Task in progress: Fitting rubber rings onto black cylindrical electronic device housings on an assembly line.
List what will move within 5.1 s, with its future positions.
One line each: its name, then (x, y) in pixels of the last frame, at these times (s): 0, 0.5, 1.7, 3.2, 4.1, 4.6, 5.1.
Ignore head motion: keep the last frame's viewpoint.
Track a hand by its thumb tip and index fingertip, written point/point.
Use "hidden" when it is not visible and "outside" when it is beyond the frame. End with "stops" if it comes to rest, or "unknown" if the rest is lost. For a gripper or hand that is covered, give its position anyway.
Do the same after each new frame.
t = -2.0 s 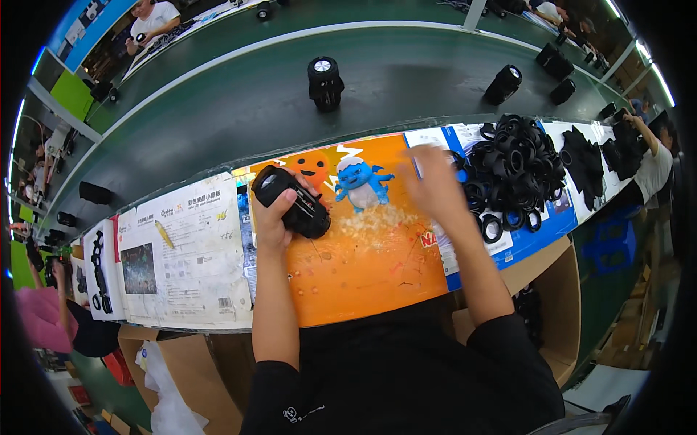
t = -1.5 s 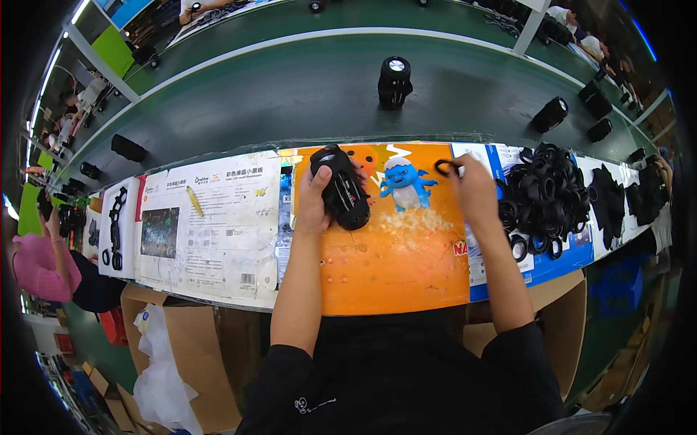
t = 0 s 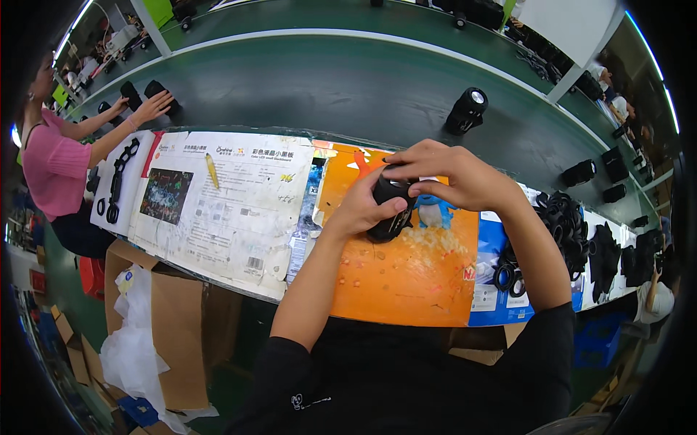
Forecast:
black cylindrical speaker housing: (390, 204) (392, 202) (408, 205) (421, 187) (413, 114) (488, 126) (488, 126)
black cylindrical speaker housing: (161, 98) (161, 98) (161, 98) (161, 98) (161, 98) (161, 98) (206, 81)
left hand: (404, 203)/(406, 174) (409, 210)/(405, 168) (432, 221)/(422, 180) (422, 210)/(413, 165) (411, 189)/(405, 165) (242, 98)/(218, 85) (230, 84)/(208, 77)
right hand: (418, 192)/(392, 177) (423, 197)/(386, 187) (401, 163)/(396, 175) (459, 185)/(451, 164) (416, 108)/(422, 85) (428, 140)/(432, 118) (414, 202)/(414, 184)

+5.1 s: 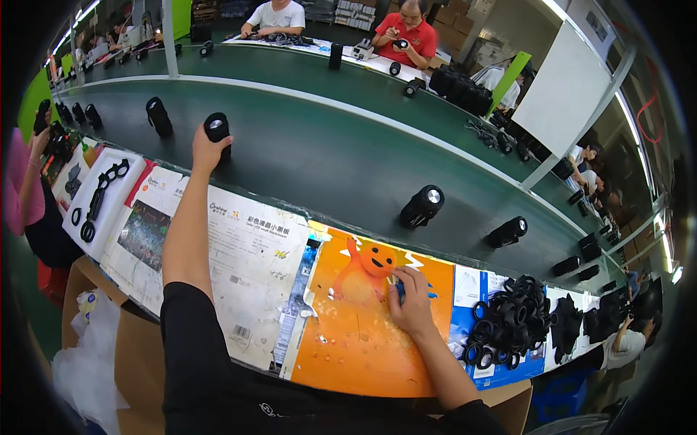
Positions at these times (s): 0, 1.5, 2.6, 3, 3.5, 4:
black cylindrical speaker housing: (218, 136) (371, 302) (379, 303) (384, 299) (367, 301) (364, 302)
black rubber ring: (480, 311) (480, 311) (480, 311) (479, 308) (478, 306) (412, 292)
left hand: (230, 138)/(210, 123) (364, 299)/(366, 266) (370, 303)/(371, 275) (382, 299)/(373, 279) (368, 281)/(364, 259) (374, 279)/(368, 256)
right hand: (394, 287)/(397, 272) (350, 332)/(375, 288) (357, 336)/(379, 291) (471, 302)/(476, 292) (483, 301)/(487, 295) (419, 303)/(419, 292)

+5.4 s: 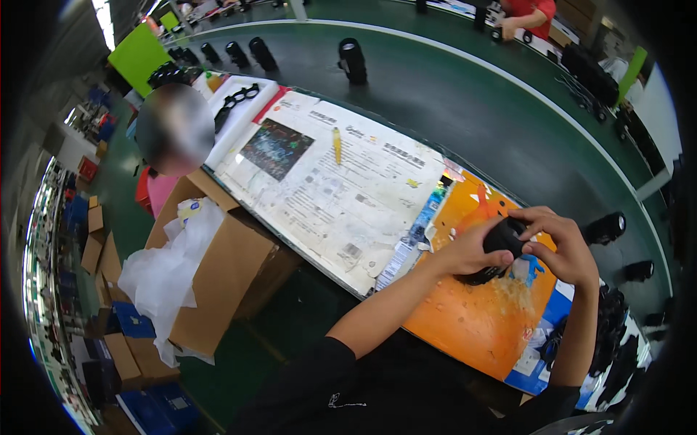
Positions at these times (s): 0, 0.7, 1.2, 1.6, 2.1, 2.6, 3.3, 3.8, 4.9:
black cylindrical speaker housing: (492, 250) (511, 245) (512, 249) (511, 247) (512, 252) (497, 224) (499, 193) (527, 274) (495, 359)
black rubber ring: (518, 228) (534, 223) (533, 227) (524, 232) hidden hidden hidden hidden hidden
left hand: (512, 261)/(509, 226) (502, 251)/(502, 218) (505, 256)/(502, 222) (509, 258)/(504, 224) (509, 274)/(508, 229) (472, 189)/(500, 201) (478, 172)/(476, 167) (493, 251)/(501, 258) (443, 381)/(462, 336)
right hand: (528, 249)/(528, 239) (514, 249)/(498, 228) (523, 252)/(500, 234) (511, 203)/(504, 203) (485, 210)/(485, 226) (512, 225)/(488, 223) (513, 201)/(507, 201) (531, 230)/(522, 208) (476, 367)/(483, 336)

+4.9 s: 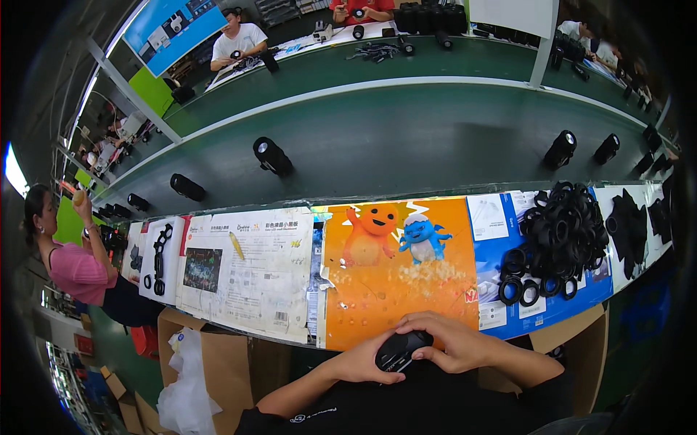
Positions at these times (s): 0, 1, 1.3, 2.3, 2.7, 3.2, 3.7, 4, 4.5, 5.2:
black cylindrical speaker housing: (402, 350) (386, 355) (386, 352) (361, 319) (380, 184) (405, 145) (402, 158) stops
black cylindrical speaker housing: (272, 157) (272, 157) (272, 157) (272, 157) (272, 157) (317, 148) (353, 240) (352, 246) (356, 247) (356, 254)
left hand: (403, 378)/(408, 333) (400, 377)/(407, 332) (400, 375)/(406, 330) (384, 363)/(375, 301) (342, 206)/(327, 185) (329, 145)/(311, 137) (343, 240)/(344, 202) (352, 235)/(345, 203) (352, 251)/(360, 215) (358, 263)/(366, 228)
right hand: (415, 357)/(402, 331) (424, 354)/(408, 343) (413, 356)/(400, 344) (402, 317)/(393, 281) (415, 190)/(421, 165) (423, 155)/(429, 127) (379, 274)/(381, 233) (372, 280)/(382, 235) (380, 280)/(383, 246) (385, 282)/(385, 245)

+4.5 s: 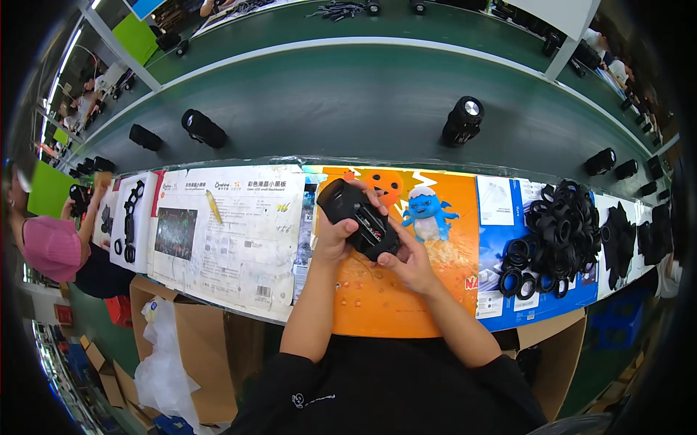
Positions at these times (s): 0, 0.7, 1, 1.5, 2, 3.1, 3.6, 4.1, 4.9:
black cylindrical speaker housing: (358, 220) (349, 234) (360, 239) (399, 230) (397, 230) (361, 242) (342, 247) (340, 247) (367, 248)
black rubber ring: hidden hidden hidden hidden (475, 227) (385, 200) (382, 205) (388, 207) hidden
left hand: (355, 225)/(363, 181) (361, 241)/(370, 197) (366, 241)/(372, 200) (359, 214)/(363, 188) (359, 210)/(365, 180) (401, 234)/(392, 198) (395, 232)/(389, 197) (403, 237)/(400, 200) (412, 256)/(404, 211)
right hand: (378, 257)/(381, 217) (384, 261)/(385, 217) (385, 257)/(383, 218) (464, 251)/(466, 242) (488, 236)/(487, 226) (400, 201)/(398, 200) (401, 220)/(379, 199) (402, 222)/(377, 208) (382, 210)/(386, 208)

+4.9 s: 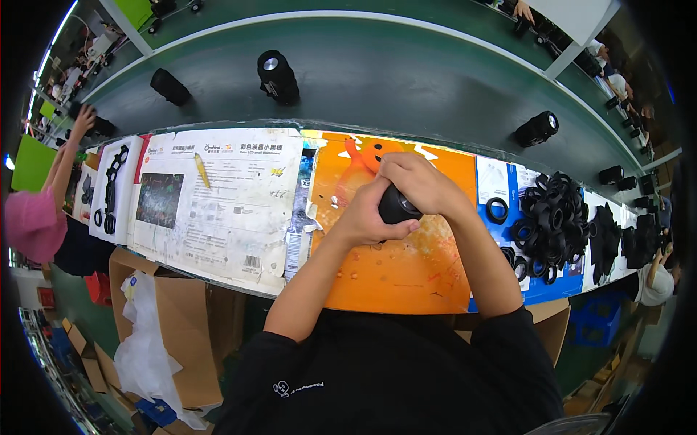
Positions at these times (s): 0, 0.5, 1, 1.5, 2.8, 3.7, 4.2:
black cylindrical speaker housing: (397, 203) (352, 175) (427, 97) (514, 120) stops
black cylindrical speaker housing: (278, 77) (278, 77) (295, 75) (344, 105) (363, 188) (377, 183) (379, 184)
black rubber ring: (497, 210) (497, 210) (497, 210) (497, 210) (497, 210) (487, 201) (481, 196)
left hand: (415, 228)/(407, 181) (312, 152)/(357, 147) (308, 79)/(268, 64) (345, 101)/(318, 93) (358, 198)/(375, 155) (364, 173)/(367, 151) (375, 178)/(369, 147)
right hand: (386, 178)/(388, 178) (396, 164)/(373, 165) (419, 92)/(432, 72) (395, 162)/(408, 121) (368, 236)/(376, 192) (494, 209)/(487, 197) (483, 211)/(485, 203)

